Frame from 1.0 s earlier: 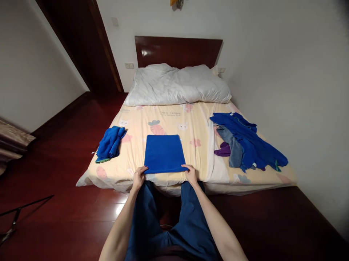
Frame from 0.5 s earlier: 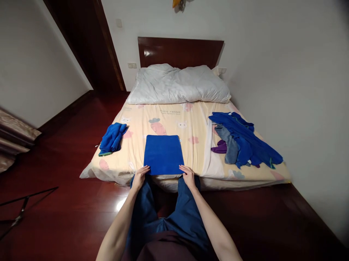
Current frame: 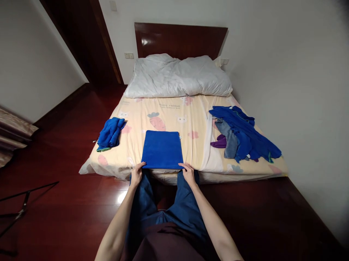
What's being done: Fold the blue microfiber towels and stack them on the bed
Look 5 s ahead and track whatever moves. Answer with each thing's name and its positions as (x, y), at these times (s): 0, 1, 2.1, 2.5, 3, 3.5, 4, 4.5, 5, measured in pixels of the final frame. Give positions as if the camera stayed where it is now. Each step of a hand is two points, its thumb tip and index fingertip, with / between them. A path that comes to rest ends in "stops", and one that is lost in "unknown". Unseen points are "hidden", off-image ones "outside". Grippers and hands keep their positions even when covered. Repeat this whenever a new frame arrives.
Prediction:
left hand: (141, 168)/(146, 164) (144, 159)/(144, 158) (143, 158)/(144, 159) (144, 157)/(142, 158) (148, 164)/(149, 158) (147, 166)/(151, 157) (145, 166)/(152, 157) (144, 168)/(151, 160) (141, 169)/(146, 162)
right hand: (184, 168)/(178, 164) (184, 158)/(183, 159) (182, 156)/(182, 159) (182, 155)/(182, 158) (185, 164)/(183, 161) (180, 165)/(177, 157) (180, 162)/(175, 155) (182, 163)/(176, 158) (184, 167)/(180, 162)

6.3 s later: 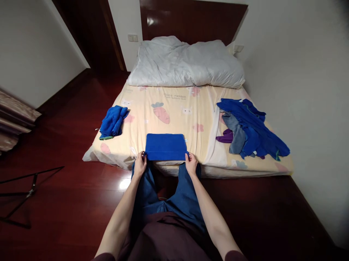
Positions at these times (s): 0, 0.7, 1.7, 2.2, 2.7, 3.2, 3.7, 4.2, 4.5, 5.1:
left hand: (146, 155)/(145, 151) (146, 158)/(149, 154) (146, 161)/(152, 151) (145, 163)/(151, 155) (144, 156)/(145, 151) (145, 156)/(144, 151) (145, 156)/(145, 151) (145, 156)/(145, 152) (146, 157)/(146, 152) (147, 160)/(151, 150)
right hand: (186, 154)/(187, 153) (187, 156)/(185, 153) (184, 160)/(181, 154) (185, 161)/(183, 156) (187, 155)/(187, 155) (186, 154)/(187, 154) (187, 154)/(187, 153) (186, 155)/(187, 152) (186, 156)/(182, 153) (184, 159)/(181, 151)

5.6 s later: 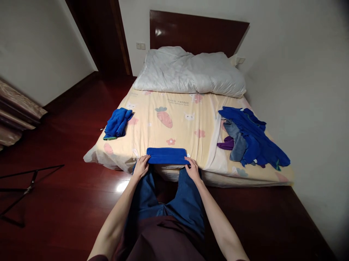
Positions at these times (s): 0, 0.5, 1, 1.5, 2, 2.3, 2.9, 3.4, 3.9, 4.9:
blue microfiber towel: (167, 156) (167, 155) (165, 157) (164, 157) (165, 157) (165, 157) (165, 158) (163, 155) (165, 154) (145, 122)
left hand: (147, 164)/(152, 157) (146, 159)/(147, 155) (144, 158)/(145, 155) (144, 158)/(143, 156) (144, 157)/(144, 157) (144, 157)/(142, 159) (150, 157)/(145, 160) (148, 150)/(146, 153) (157, 148)/(157, 151) (146, 106)/(146, 105)
right hand: (188, 165)/(184, 159) (187, 157)/(186, 159) (186, 156)/(185, 157) (184, 155)/(184, 157) (184, 156)/(184, 157) (184, 155)/(187, 154) (185, 156)/(184, 151) (177, 159)/(176, 153) (176, 159)/(176, 149) (147, 142)/(149, 139)

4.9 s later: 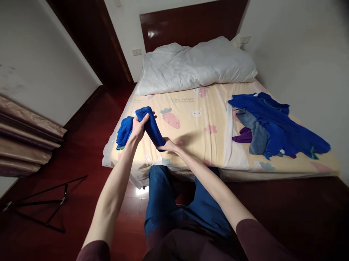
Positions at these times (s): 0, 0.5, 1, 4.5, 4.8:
blue microfiber towel: (152, 129) (137, 129) stops
blue microfiber towel: (278, 121) (278, 121) (278, 121) (180, 146) (174, 158)
right hand: (157, 148)/(158, 144) (132, 141)/(134, 138) (132, 139)/(135, 136) (188, 182)/(182, 181) (180, 212)/(175, 213)

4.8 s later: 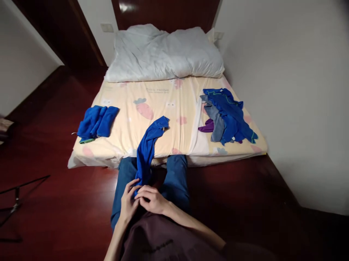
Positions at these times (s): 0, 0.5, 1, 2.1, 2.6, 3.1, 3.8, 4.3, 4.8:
blue microfiber towel: (146, 150) (138, 162) (134, 181) (194, 190) (152, 203) (153, 198) (147, 104) (149, 157) (152, 115)
left hand: (140, 192)/(143, 187) (136, 202)/(141, 198) (133, 203)/(130, 205) (128, 184)/(128, 191) (76, 234)/(77, 232) unknown
right hand: (140, 199)/(135, 201) (126, 212)/(122, 215) (162, 171)/(159, 171) unknown

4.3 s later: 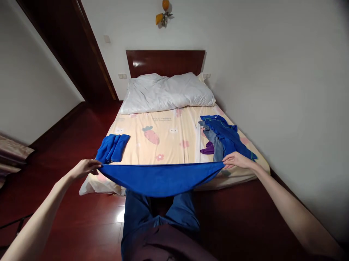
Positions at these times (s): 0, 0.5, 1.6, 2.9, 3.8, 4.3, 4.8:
blue microfiber towel: (161, 179) (161, 142) (164, 154) (167, 156) (166, 154) (162, 147) (162, 147)
left hand: (103, 165)/(100, 169) (116, 128)/(116, 129) (121, 173)/(125, 170) (127, 154)/(129, 153) (132, 142)/(131, 143) (159, 146)/(159, 141) (160, 146)/(159, 141)
right hand: (224, 166)/(223, 164) (209, 129)/(208, 129) (208, 167)/(205, 167) (202, 142)/(200, 142) (198, 141)/(198, 141) (164, 145)/(163, 140) (162, 146)/(162, 142)

